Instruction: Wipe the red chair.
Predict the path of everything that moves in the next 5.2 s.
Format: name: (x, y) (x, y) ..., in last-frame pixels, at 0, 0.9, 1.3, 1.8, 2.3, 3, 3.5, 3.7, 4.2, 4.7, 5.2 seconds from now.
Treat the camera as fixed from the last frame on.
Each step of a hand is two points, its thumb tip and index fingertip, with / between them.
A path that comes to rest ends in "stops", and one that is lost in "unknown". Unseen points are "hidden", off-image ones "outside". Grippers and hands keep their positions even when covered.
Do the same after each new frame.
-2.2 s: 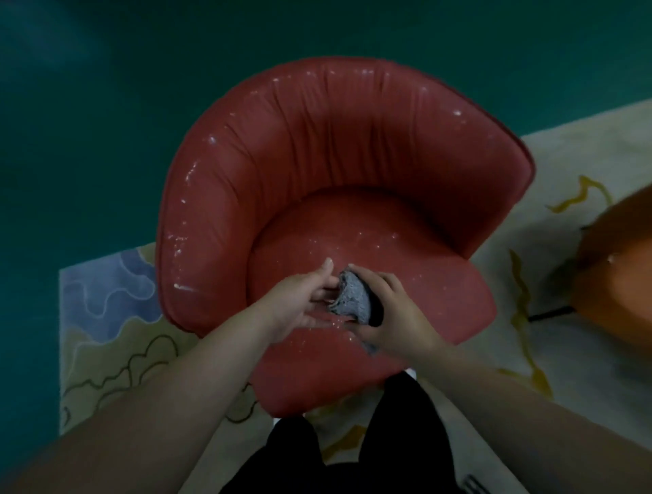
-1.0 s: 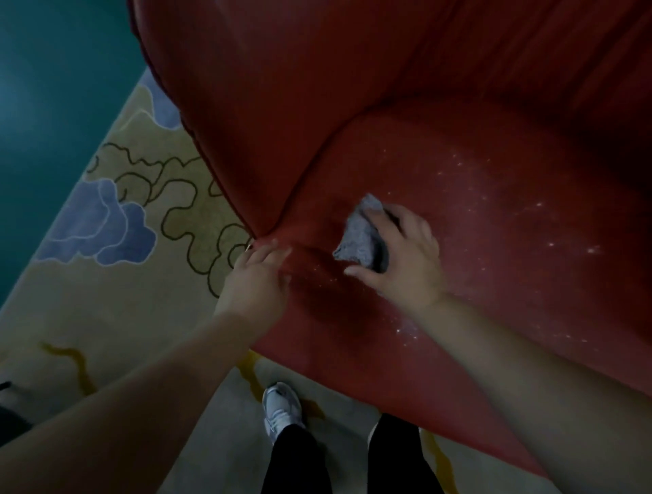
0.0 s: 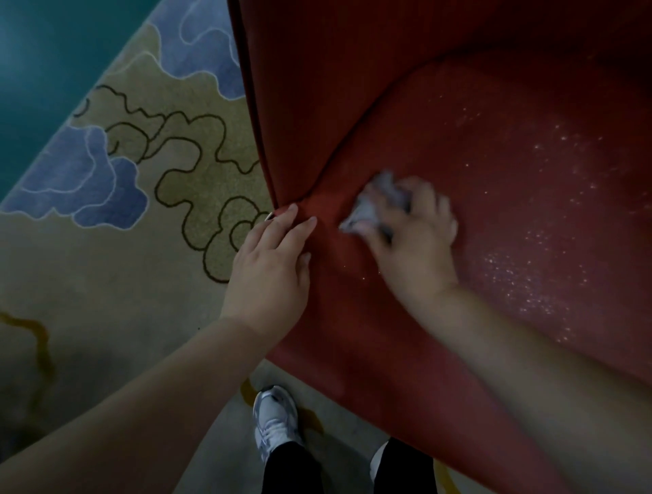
grey cleaning cloth: (371, 206) (354, 260) (279, 268) (357, 225) (372, 130) (468, 112) (497, 72) (457, 101) (560, 78) (588, 92) (544, 152)
left hand: (301, 254)/(308, 217) (276, 273)/(284, 236) (240, 268)/(254, 235) (289, 260)/(300, 219) (329, 250)/(317, 210) (403, 203)/(398, 157) (426, 173)/(414, 128) (430, 173)/(415, 128) (442, 166)/(433, 123) (475, 151)/(471, 110) (482, 161)/(480, 119)
right hand: (357, 222)/(368, 185) (345, 288)/(343, 242) (273, 299)/(262, 254) (352, 252)/(349, 210) (371, 133)/(375, 100) (475, 121)/(478, 94) (491, 78)/(506, 57) (456, 114)/(459, 74) (553, 86)/(567, 64) (581, 97)/(599, 76) (534, 170)/(544, 136)

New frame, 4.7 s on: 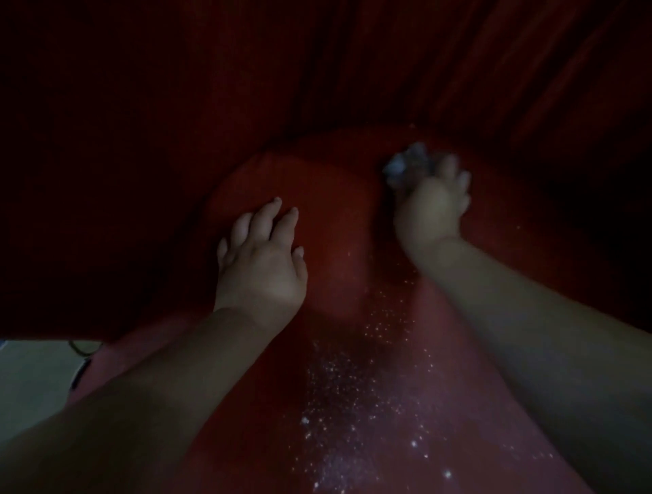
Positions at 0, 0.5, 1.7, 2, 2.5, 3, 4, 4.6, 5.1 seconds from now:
grey cleaning cloth: (406, 165) (370, 237) (328, 327) (359, 301) (349, 404) (313, 430) (336, 438) (259, 469) (442, 417)
left hand: (300, 249)/(292, 205) (309, 258)/(302, 213) (253, 344)/(261, 296) (242, 366)/(253, 318) (253, 417)/(263, 360) (247, 462)/(260, 402) (199, 444)/(218, 388) (190, 434)/(211, 380) (304, 456)/(318, 397)
right hand: (399, 172)/(414, 149) (364, 257)/(367, 221) (323, 348)/(319, 309) (348, 319)/(350, 282) (337, 424)/(340, 381) (300, 452)/(311, 407) (322, 457)/(332, 416) (243, 487)/(246, 443) (417, 433)/(439, 396)

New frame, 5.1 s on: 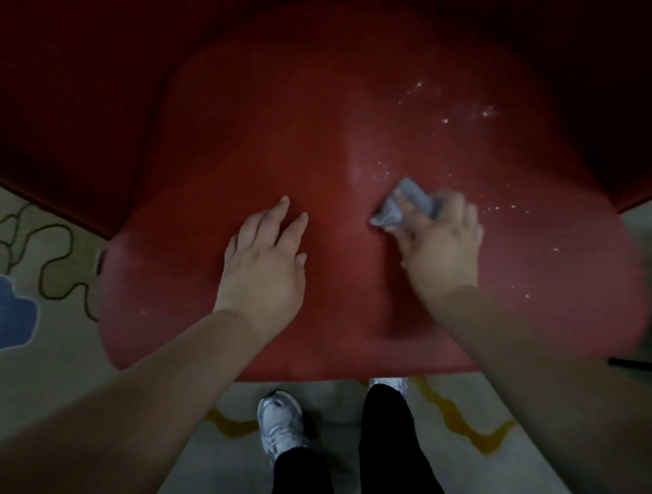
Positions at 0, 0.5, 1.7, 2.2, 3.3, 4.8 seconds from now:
grey cleaning cloth: (403, 204) (437, 230) (526, 251) (511, 220) (422, 178) (468, 97)
left hand: (300, 256)/(299, 214) (343, 262)/(347, 221) (405, 269)/(405, 225) (402, 241)/(400, 202) (348, 197)/(331, 153) (377, 133)/(364, 98)
right hand: (388, 223)/(398, 192) (415, 249)/(431, 216) (504, 263)/(524, 235) (501, 234)/(513, 204) (412, 199)/(411, 163) (459, 116)/(457, 90)

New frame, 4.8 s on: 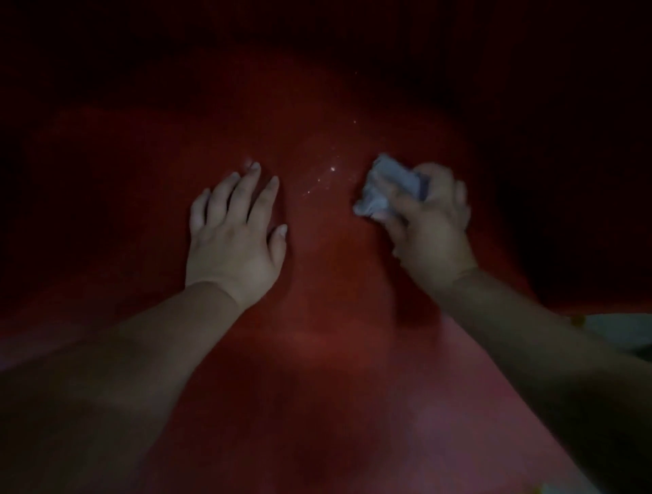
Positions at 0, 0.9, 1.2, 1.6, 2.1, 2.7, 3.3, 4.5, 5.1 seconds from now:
grey cleaning cloth: (388, 186) (326, 157) (348, 134) (364, 93) (318, 94) (353, 87) (281, 177) (214, 314) hidden
left hand: (280, 225)/(267, 180) (270, 224)/(250, 177) (266, 224)/(250, 178) (267, 225)/(250, 181) (267, 224)/(251, 182) (267, 224)/(252, 180) (228, 198)/(239, 164) (98, 347)/(101, 290) unknown
right hand: (378, 208)/(377, 176) (316, 179)/(312, 143) (332, 157)/(332, 121) (344, 106)/(355, 75) (312, 110)/(308, 81) (342, 97)/(349, 71) (280, 196)/(273, 157) (213, 330)/(199, 296) unknown

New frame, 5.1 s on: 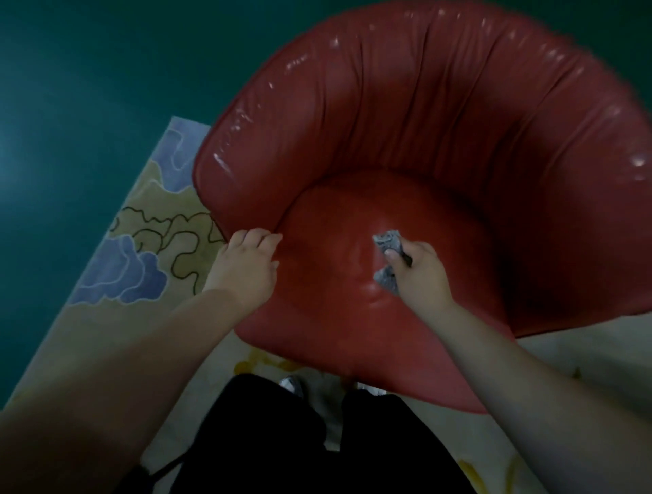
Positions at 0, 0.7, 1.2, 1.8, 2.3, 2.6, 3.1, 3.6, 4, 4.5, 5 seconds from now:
grey cleaning cloth: (389, 259) (257, 192) (242, 184) (234, 163) (245, 184) (231, 152) (226, 140) (242, 113) (242, 114) (247, 116) (271, 81)
left hand: (275, 258)/(278, 230) (144, 137)/(164, 113) (174, 112)/(192, 81) (238, 81)/(265, 35) (250, 95)/(279, 48) (250, 96)/(281, 50) (250, 97)/(280, 50) (258, 77)/(279, 50) (269, 64)/(283, 44) (270, 68)/(291, 37) (273, 67)/(299, 26)
right hand: (390, 252)/(388, 247) (262, 182)/(254, 200) (253, 175)/(234, 180) (245, 157)/(226, 169) (255, 174)/(266, 180) (222, 152)/(250, 152) (213, 143)/(239, 137) (232, 113)/(255, 104) (228, 118)/(249, 103) (235, 121)/(256, 107) (261, 80)/(279, 69)

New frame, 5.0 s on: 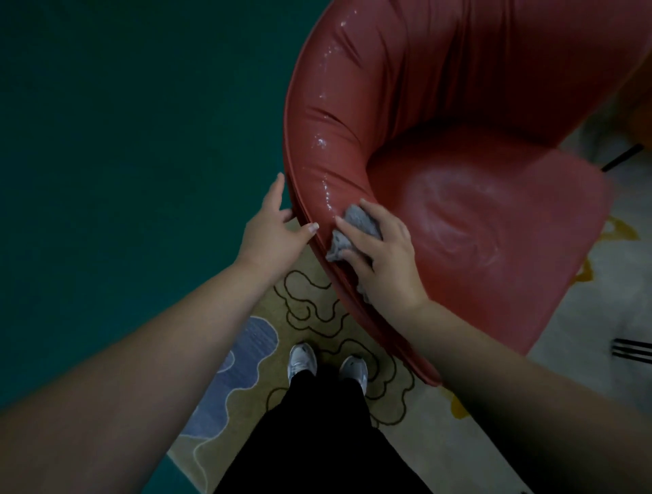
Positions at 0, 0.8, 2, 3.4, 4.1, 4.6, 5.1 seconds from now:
grey cleaning cloth: (352, 233) (338, 199) (329, 114) (339, 38) outside outside outside
left hand: (318, 224)/(278, 170) (296, 145)/(272, 104) (304, 95)/(295, 55) (305, 53)/(315, 24) (334, 18)/outside outside outside
right hand: (342, 245)/(340, 216) (325, 208)/(319, 182) (317, 114)/(323, 103) (326, 38)/(330, 25) outside outside outside

